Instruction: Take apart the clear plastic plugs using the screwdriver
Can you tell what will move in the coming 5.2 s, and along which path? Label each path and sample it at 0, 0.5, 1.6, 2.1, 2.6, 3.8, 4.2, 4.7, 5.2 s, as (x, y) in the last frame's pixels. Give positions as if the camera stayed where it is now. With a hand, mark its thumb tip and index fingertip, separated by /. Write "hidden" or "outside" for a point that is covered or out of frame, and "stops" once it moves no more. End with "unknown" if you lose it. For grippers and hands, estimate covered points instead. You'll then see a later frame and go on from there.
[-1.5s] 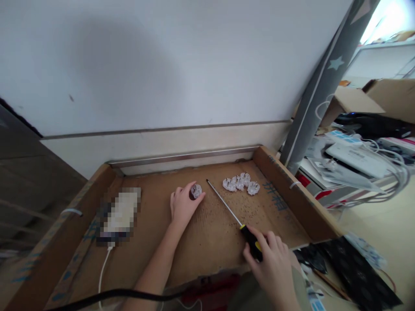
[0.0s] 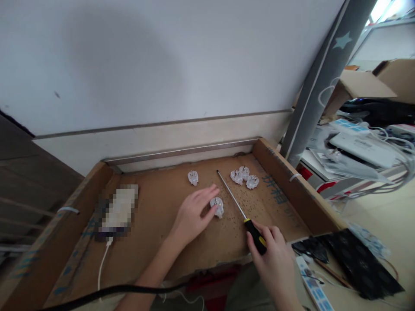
black and yellow screwdriver: (250, 227) (250, 226) (249, 226) (247, 220) (246, 220) (246, 219) (247, 219) (248, 224) (266, 172)
clear plastic plug: (217, 206) (219, 206) (219, 206) (219, 206) (219, 206) (219, 206) (219, 206) (226, 206) (229, 201)
left hand: (211, 207)/(216, 192) (123, 233)/(131, 220) (154, 189)/(145, 179) (128, 195)/(113, 191) unknown
right hand: (250, 234)/(255, 224) (251, 234)/(254, 223) (249, 234)/(258, 236) (248, 227)/(254, 227) (248, 228)/(254, 227) (249, 227)/(255, 228) (249, 229)/(254, 228) (259, 248)/(257, 235) (297, 133)/(297, 147)

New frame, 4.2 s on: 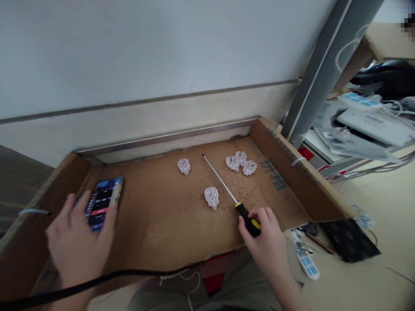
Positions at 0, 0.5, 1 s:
black and yellow screwdriver: (242, 210) (243, 216) (267, 161)
clear plastic plug: (211, 197) (219, 197) (222, 191)
left hand: (118, 207)/(95, 190) (217, 201)/(219, 189) (224, 193)/(221, 184)
right hand: (244, 220)/(250, 219) (254, 241)/(253, 228) (320, 98)/(313, 124)

